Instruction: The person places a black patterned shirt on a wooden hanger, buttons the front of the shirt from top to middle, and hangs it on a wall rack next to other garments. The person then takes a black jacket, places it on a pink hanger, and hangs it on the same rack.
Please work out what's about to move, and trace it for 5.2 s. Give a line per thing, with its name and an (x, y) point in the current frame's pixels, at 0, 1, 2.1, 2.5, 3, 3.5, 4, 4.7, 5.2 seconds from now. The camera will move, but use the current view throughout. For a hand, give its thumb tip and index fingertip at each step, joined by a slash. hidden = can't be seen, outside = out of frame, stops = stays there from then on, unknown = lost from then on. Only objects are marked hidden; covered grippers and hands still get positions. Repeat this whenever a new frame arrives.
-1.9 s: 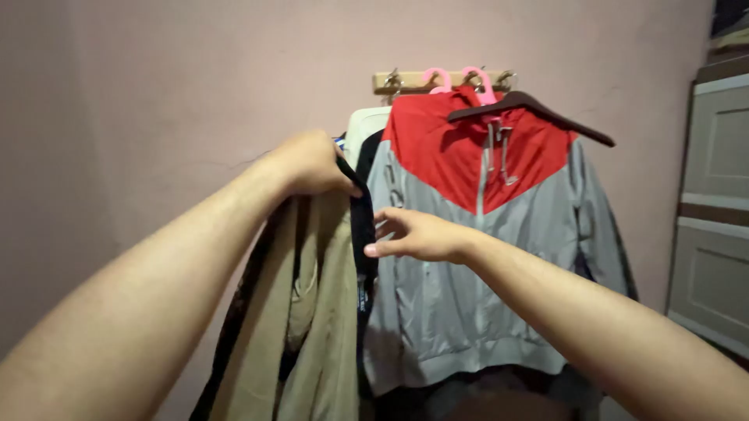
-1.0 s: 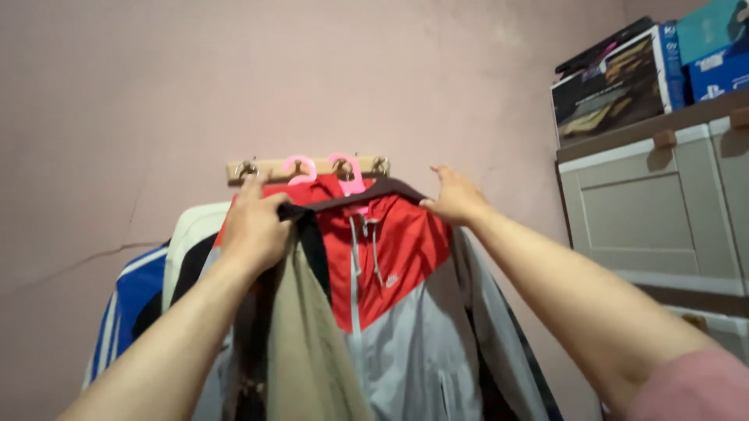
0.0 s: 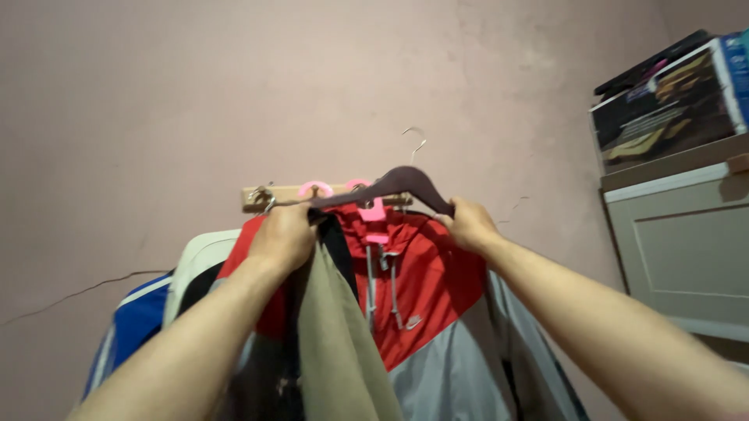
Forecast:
black floral shirt with tan lining: (334, 339) outside hidden hidden hidden hidden outside outside (388, 368)
dark brown wooden hanger: (406, 180) outside outside outside outside outside outside (319, 299) (376, 221)
left hand: (318, 222)/(314, 213) outside outside outside unknown
right hand: (437, 216)/(448, 209) outside outside outside outside outside outside (392, 376)/(377, 310) (432, 256)/(426, 224)

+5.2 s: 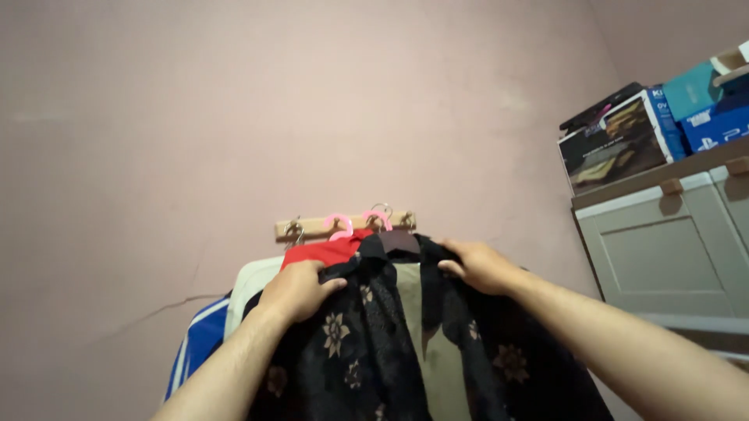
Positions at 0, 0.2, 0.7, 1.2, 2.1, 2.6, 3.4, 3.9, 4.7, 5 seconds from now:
black floral shirt with tan lining: (415, 345) (425, 324) (406, 303) (379, 308) (391, 408) outside (383, 362) (374, 335) (361, 322) (360, 322)
dark brown wooden hanger: (397, 241) (404, 237) (389, 230) (358, 235) (350, 243) (350, 243) (350, 243) (350, 243) (345, 238) (342, 241)
left hand: (344, 284)/(325, 277) (358, 267)/(339, 262) (353, 250)/(338, 246) (316, 257)/(305, 254) (345, 365)/(337, 361) outside (353, 275)/(328, 289) (324, 250)/(310, 255) (308, 234)/(306, 234) (316, 240)/(305, 241)
right hand: (440, 265)/(434, 242) (442, 257)/(437, 239) (422, 243)/(414, 228) (391, 245)/(382, 234) (419, 335)/(427, 310) outside/(413, 408) (383, 315)/(404, 282) (378, 262)/(384, 257) (367, 224)/(378, 221) (375, 232)/(373, 230)

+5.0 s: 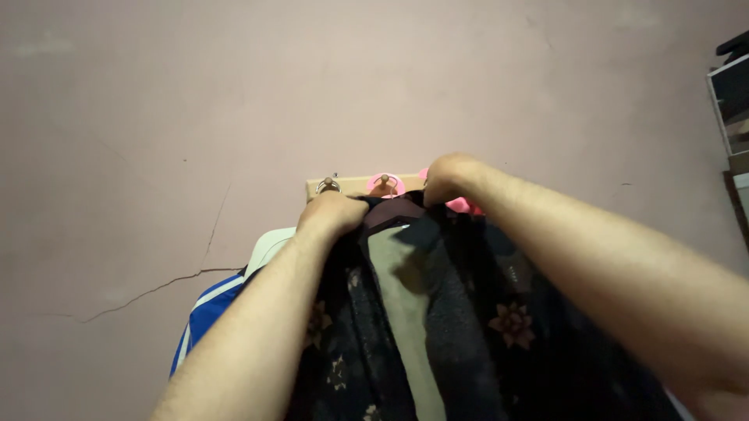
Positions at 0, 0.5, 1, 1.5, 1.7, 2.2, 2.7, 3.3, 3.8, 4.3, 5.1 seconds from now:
black floral shirt with tan lining: (415, 322) (419, 322) (421, 351) outside (457, 420) outside outside outside outside outside outside
dark brown wooden hanger: (393, 210) (400, 212) (421, 316) outside outside outside (439, 344) (505, 344) (486, 342) (478, 321) (440, 275)
left hand: (359, 208)/(345, 209) (329, 192)/(328, 198) (322, 180)/(296, 177) outside outside outside (354, 411)/(362, 367) (254, 379)/(264, 352) outside/(392, 375) (401, 398)/(403, 342) (376, 293)/(381, 279)
right hand: (439, 199)/(436, 197) (452, 204)/(453, 203) (458, 204)/(460, 204) (473, 232)/(493, 236) (480, 238)/(488, 253) (506, 266)/(495, 256) (511, 331)/(480, 316) (549, 405)/(547, 373) (530, 402)/(541, 390) (540, 330)/(517, 341) (557, 265)/(573, 258)

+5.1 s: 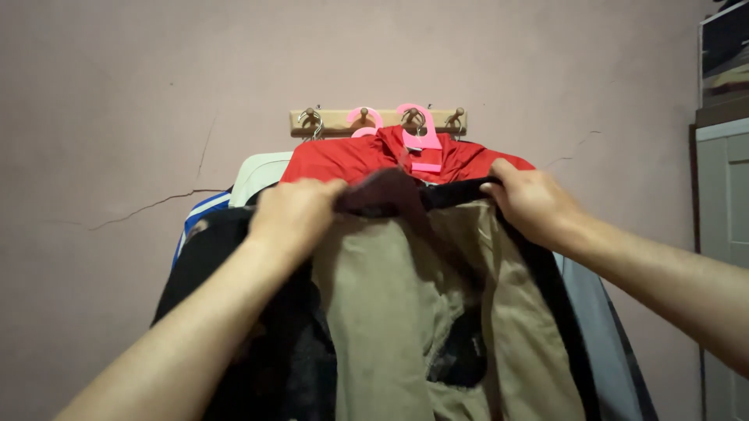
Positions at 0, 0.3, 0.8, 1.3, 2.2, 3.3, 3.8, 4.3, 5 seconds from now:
black floral shirt with tan lining: (386, 316) (390, 309) (403, 254) (385, 201) (381, 296) (388, 365) (372, 330) (372, 297) (385, 291)
dark brown wooden hanger: (389, 189) (383, 176) (409, 123) (374, 113) (369, 140) stops
left hand: (333, 200)/(339, 190) (336, 216)/(330, 195) (371, 171)/(361, 155) (337, 125)/(327, 118) (343, 252)/(298, 205) outside (352, 320)/(334, 294) (333, 220)/(315, 219) (359, 225)/(357, 209)
right hand: (487, 187)/(501, 182) (491, 197)/(506, 192) (443, 162)/(441, 120) (403, 130)/(395, 102) (403, 199)/(409, 147) outside (410, 349)/(432, 319) (380, 245)/(413, 224) (398, 216)/(420, 217)

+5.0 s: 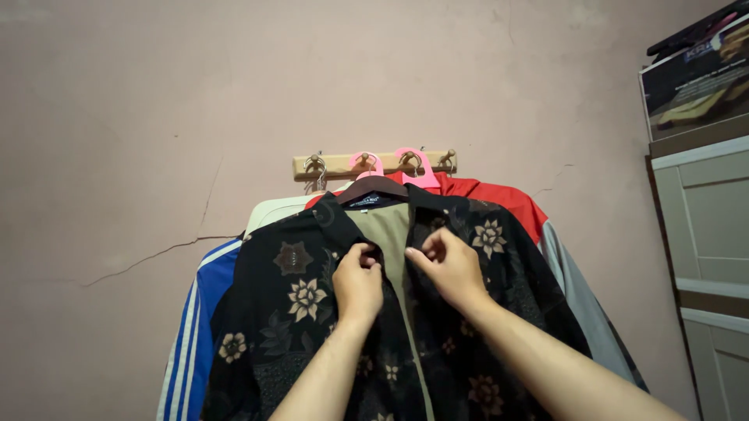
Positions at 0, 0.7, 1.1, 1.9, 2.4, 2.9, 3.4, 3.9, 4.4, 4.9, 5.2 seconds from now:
left hand: (374, 262)/(371, 247) (421, 229)/(409, 224) (418, 242)/(413, 240) (421, 244)/(409, 243) (432, 237)/(425, 233) (428, 268)/(422, 268) (412, 275)/(412, 273) (368, 278)/(364, 272) (373, 288)/(365, 278) (391, 260)/(390, 262) (398, 268)/(393, 270)
right hand: (411, 252)/(429, 252) (420, 230)/(418, 233) (418, 237)/(419, 233) (424, 238)/(417, 240) (437, 225)/(431, 231) (434, 229)/(439, 227) (415, 270)/(419, 265) (412, 265)/(418, 264) (409, 272)/(416, 269) (407, 269)/(409, 269) (400, 267)/(403, 267)

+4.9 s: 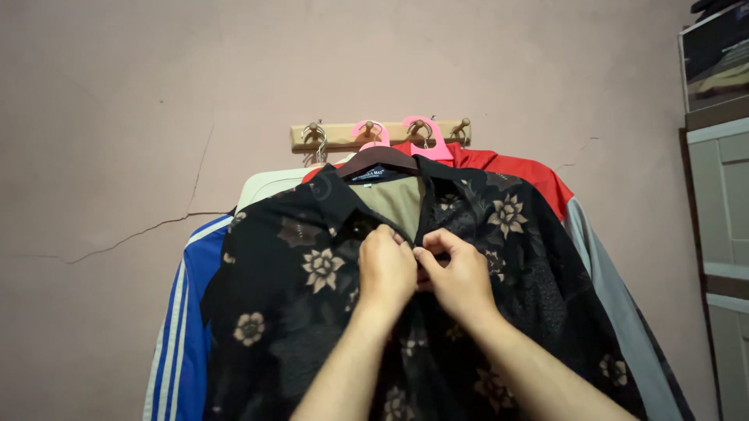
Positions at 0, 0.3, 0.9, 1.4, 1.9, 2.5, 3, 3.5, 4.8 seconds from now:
black floral shirt with tan lining: (410, 304) (404, 308) (404, 307) (403, 311) (404, 308) (410, 332) (422, 340) stops
left hand: (399, 240)/(398, 243) (407, 249)/(401, 251) (399, 243)/(396, 242) (405, 232)/(398, 236) (400, 235)/(400, 241) (410, 333)/(391, 317) (416, 333)/(405, 314) (409, 307)/(399, 301) (419, 317)/(426, 317)
right hand: (417, 251)/(419, 251) (409, 249)/(412, 249) (418, 244)/(412, 243) (406, 242)/(411, 242) (413, 236)/(407, 239) (423, 326)/(434, 320) (461, 320)/(447, 318) (430, 317)/(440, 305) (440, 322)/(434, 313)

